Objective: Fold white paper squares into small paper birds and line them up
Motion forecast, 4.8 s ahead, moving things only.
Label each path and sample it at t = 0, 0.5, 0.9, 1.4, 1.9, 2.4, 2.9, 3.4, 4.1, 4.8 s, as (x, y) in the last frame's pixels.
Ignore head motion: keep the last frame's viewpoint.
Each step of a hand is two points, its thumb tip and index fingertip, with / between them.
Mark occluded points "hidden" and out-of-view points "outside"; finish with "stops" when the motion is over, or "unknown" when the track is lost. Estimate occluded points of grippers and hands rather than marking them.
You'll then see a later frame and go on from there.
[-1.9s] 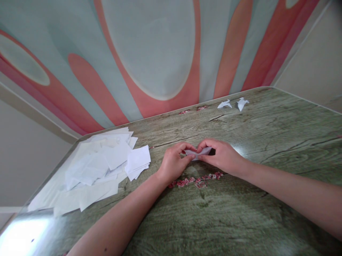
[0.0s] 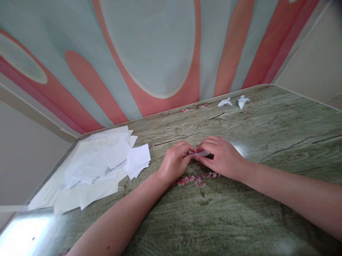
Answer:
right hand: (197, 157)/(199, 154) (198, 156)/(199, 153) (199, 155)/(199, 153) (199, 156)/(197, 152) (198, 156)/(198, 154) (199, 156)/(198, 152) (199, 156)/(199, 154) (199, 156)/(197, 150) (200, 151)/(197, 144) (198, 152)/(199, 153)

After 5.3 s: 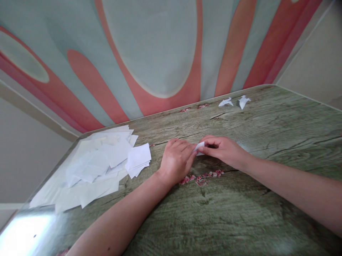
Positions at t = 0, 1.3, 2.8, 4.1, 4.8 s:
white folded paper bird: (199, 149) (198, 154) (196, 156) (195, 148) (194, 161)
left hand: (196, 154)/(199, 149) (197, 155)/(199, 155) (189, 153)/(194, 153) (193, 152)/(193, 153) (193, 157)/(197, 150)

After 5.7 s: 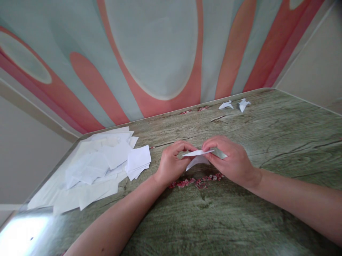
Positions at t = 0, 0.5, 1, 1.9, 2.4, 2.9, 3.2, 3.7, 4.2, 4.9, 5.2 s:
white folded paper bird: (198, 157) (201, 157) (198, 161) (198, 159) (201, 159) (202, 159) (202, 161) (197, 158) (193, 151) (197, 152) (198, 153)
left hand: (194, 156)/(197, 153) (198, 153)/(200, 154) (198, 153)/(198, 157) (197, 151)/(196, 156) (198, 151)/(198, 157) (197, 151)/(197, 159) (194, 149)/(199, 159) (192, 151)/(195, 152) (190, 152)/(191, 143) (192, 152)/(194, 137) (195, 153)/(196, 138)
right hand: (205, 152)/(205, 153) (202, 148)/(203, 151) (201, 151)/(200, 153) (202, 151)/(200, 151) (203, 152)/(199, 151) (203, 152)/(199, 151) (202, 154)/(198, 154) (201, 149)/(199, 148) (202, 147)/(206, 157) (201, 151)/(199, 145) (203, 149)/(202, 148)

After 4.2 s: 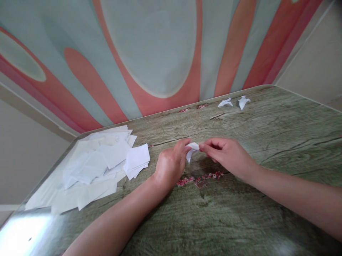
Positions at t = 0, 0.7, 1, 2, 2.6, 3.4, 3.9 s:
white folded paper bird: (192, 149) (196, 151) (197, 151) (201, 153) (204, 159) (205, 167) (208, 167)
left hand: (189, 150)/(190, 141) (191, 150)/(193, 136) (194, 151)/(195, 137) (194, 152)/(195, 148) (201, 159)/(199, 156) (201, 160)/(198, 164) (201, 159)/(195, 165)
right hand: (201, 145)/(206, 155) (200, 149)/(199, 144) (202, 148)/(201, 147) (202, 149)/(198, 147) (201, 150)/(199, 150) (200, 154)/(198, 153) (200, 151)/(198, 153)

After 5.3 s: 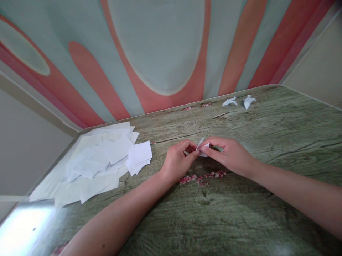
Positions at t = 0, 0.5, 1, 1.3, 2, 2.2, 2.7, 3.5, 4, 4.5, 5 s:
white folded paper bird: (203, 149) (204, 147) (204, 145) (210, 153) (211, 155) (212, 157) (206, 149) (201, 148) (202, 151) (203, 154) (204, 148)
right hand: (204, 149)/(200, 152) (203, 147)/(200, 149) (206, 140)/(202, 137) (204, 143)/(201, 144) (204, 144)/(205, 145) (204, 146)/(204, 147) (206, 142)/(203, 143) (206, 145)/(204, 148) (204, 146)/(202, 145) (205, 147)/(203, 149) (208, 142)/(206, 144)

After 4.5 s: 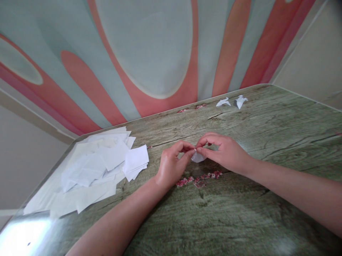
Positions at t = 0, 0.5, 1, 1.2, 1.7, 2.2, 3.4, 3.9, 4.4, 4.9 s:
white folded paper bird: (198, 156) (199, 150) (198, 150) (197, 150) (196, 150) (195, 144) (195, 142) (192, 143) (192, 149) (192, 151)
left hand: (194, 152)/(194, 152) (195, 156)/(195, 151) (192, 151)/(193, 152) (191, 150)/(191, 152) (197, 151)/(194, 152) (193, 149)/(191, 142) (185, 149)/(190, 148) (184, 149)/(188, 143) (192, 149)/(190, 147) (194, 151)/(192, 152)
right hand: (199, 149)/(198, 151) (202, 144)/(200, 146) (202, 145)/(200, 147) (202, 144)/(200, 145) (199, 148)/(200, 150) (198, 148)/(197, 147) (200, 145)/(198, 144) (200, 144)/(198, 142) (197, 149)/(197, 150) (195, 151)/(196, 154)

